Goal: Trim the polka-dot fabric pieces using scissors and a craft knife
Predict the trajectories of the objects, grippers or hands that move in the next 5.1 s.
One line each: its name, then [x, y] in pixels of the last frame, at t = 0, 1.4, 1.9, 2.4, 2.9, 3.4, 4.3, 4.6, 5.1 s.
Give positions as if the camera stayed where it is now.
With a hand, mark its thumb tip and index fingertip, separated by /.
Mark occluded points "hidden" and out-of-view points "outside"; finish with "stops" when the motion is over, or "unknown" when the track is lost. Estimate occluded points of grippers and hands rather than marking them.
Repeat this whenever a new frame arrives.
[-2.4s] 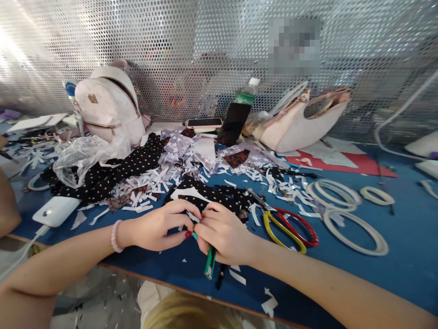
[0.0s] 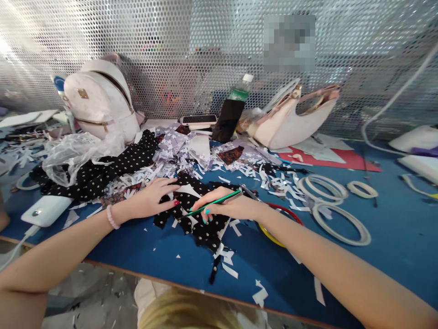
green craft knife: [215, 202] [218, 204] [223, 209] [231, 207] [231, 213] [224, 211] [218, 203] [219, 195] [223, 193]
left hand: [177, 202]/[181, 188] [175, 206]/[184, 190] [175, 206]/[185, 190] [175, 205]/[184, 192] [176, 225]/[177, 218] [179, 206]/[179, 210] [180, 212]/[177, 213] [180, 216]/[193, 207] [179, 215]/[194, 207]
right hand: [200, 211]/[192, 214] [202, 214]/[191, 215] [205, 215]/[195, 218] [211, 213]/[204, 219] [209, 218]/[204, 225] [205, 218]/[195, 221] [196, 211]/[194, 220] [200, 208]/[195, 214] [204, 207]/[200, 213]

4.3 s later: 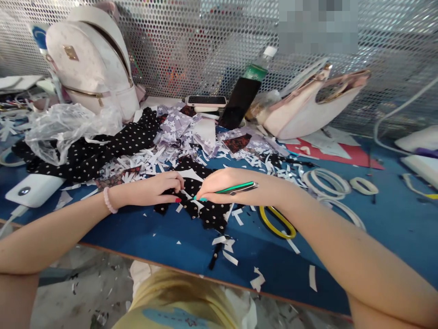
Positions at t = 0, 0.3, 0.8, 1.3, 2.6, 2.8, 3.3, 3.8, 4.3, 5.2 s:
green craft knife: [226, 191] [227, 184] [232, 181] [239, 185] [229, 184] [229, 185] [227, 188] [224, 192] [224, 188] [246, 221]
black polka-dot fabric piece with white patches: [194, 195] [194, 193] [196, 192] [195, 191] [195, 192] [195, 192] [200, 198] [199, 200] [200, 200] [197, 183]
left hand: [181, 198]/[178, 199] [180, 203]/[194, 194] [180, 202]/[196, 194] [180, 200]/[196, 192] [180, 201]/[192, 196] [179, 198]/[186, 198] [176, 198]/[178, 203] [177, 195]/[183, 198] [177, 194]/[183, 197] [188, 205]/[188, 195]
right hand: [203, 199]/[197, 208] [205, 196]/[199, 202] [210, 195]/[204, 201] [218, 195]/[209, 202] [210, 196]/[201, 200] [210, 197]/[201, 200] [209, 201]/[199, 202] [208, 205]/[195, 206] [208, 199]/[197, 201] [223, 204]/[218, 210]

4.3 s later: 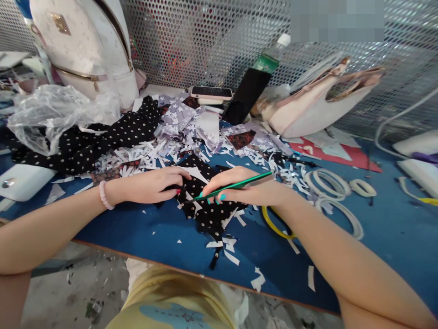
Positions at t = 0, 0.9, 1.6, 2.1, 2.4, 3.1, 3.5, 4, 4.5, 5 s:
green craft knife: [231, 186] [254, 223] [253, 238] [266, 232] [266, 235] [261, 248] [271, 250] [259, 233] [264, 236] [266, 245]
black polka-dot fabric piece with white patches: [202, 197] [199, 179] [200, 180] [191, 184] stops
left hand: [179, 191]/[183, 193] [190, 202]/[189, 192] [181, 186]/[182, 160] [172, 175]/[156, 174] [184, 211]/[205, 197] [186, 215]/[206, 204] stops
right hand: [214, 198]/[200, 199] [229, 204]/[224, 210] [228, 218]/[227, 225] [239, 216]/[241, 224] [238, 216]/[232, 217] [237, 226]/[238, 242] [239, 226]/[232, 228] [237, 215]/[232, 219] [238, 217]/[239, 227] [240, 225]/[237, 234]

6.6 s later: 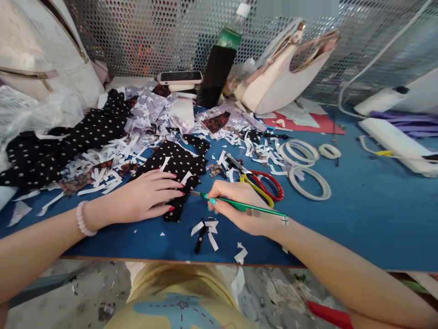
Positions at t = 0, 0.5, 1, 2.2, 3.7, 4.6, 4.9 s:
green craft knife: [238, 206] [241, 204] [248, 203] [254, 192] [242, 206] [235, 220] [232, 219]
left hand: [172, 207]/[184, 197] [190, 177]/[187, 182] [187, 187]/[186, 192] [185, 186]/[182, 191] [186, 183]/[197, 179] [194, 198]/[196, 169] [194, 198]/[196, 169]
right hand: [212, 199]/[213, 208] [214, 199]/[215, 206] [219, 197]/[218, 205] [228, 189]/[227, 195] [215, 194]/[201, 195] [209, 198]/[206, 207] [207, 199]/[205, 206]

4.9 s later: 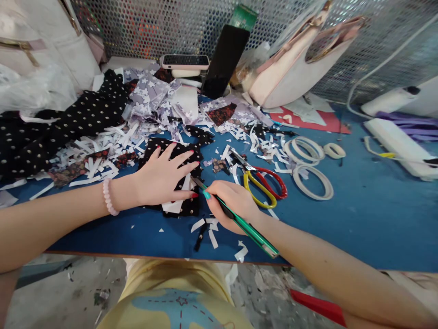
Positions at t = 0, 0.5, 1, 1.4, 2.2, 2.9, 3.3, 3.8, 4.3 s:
green craft knife: [237, 218] [241, 212] [243, 213] [244, 216] [251, 209] [256, 211] [269, 209] [263, 203] [265, 216]
left hand: [195, 194]/[197, 163] [194, 194]/[197, 163] [194, 194]/[198, 162] [194, 194]/[198, 162] [192, 194]/[197, 163] [193, 195]/[198, 163] [193, 194]/[198, 163] [191, 194]/[200, 176] [188, 182]/[194, 183]
right hand: [210, 195]/[208, 203] [211, 193]/[211, 201] [212, 194]/[212, 201] [213, 197]/[213, 204] [220, 195]/[218, 205] [226, 196]/[218, 206] [234, 197]/[226, 206] [232, 189]/[223, 196] [232, 208]/[223, 219]

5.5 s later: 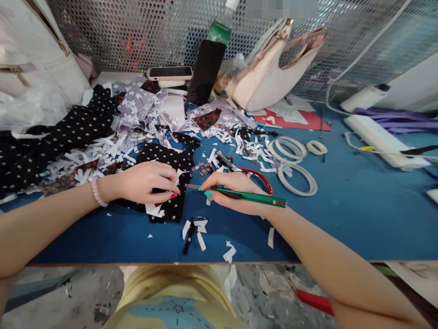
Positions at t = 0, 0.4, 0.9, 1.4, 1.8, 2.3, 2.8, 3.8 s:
green craft knife: [236, 195] [235, 202] [238, 210] [235, 208] [234, 208] [233, 215] stops
left hand: [174, 192]/[179, 197] [175, 194]/[175, 196] [174, 198]/[176, 198] [173, 199]/[174, 199] [172, 202]/[174, 201] [174, 195]/[166, 202] stops
right hand: [209, 191]/[203, 194] [209, 200]/[201, 201] [209, 201]/[202, 206] [208, 202]/[202, 207] [205, 201]/[200, 207] [204, 208]/[200, 213] stops

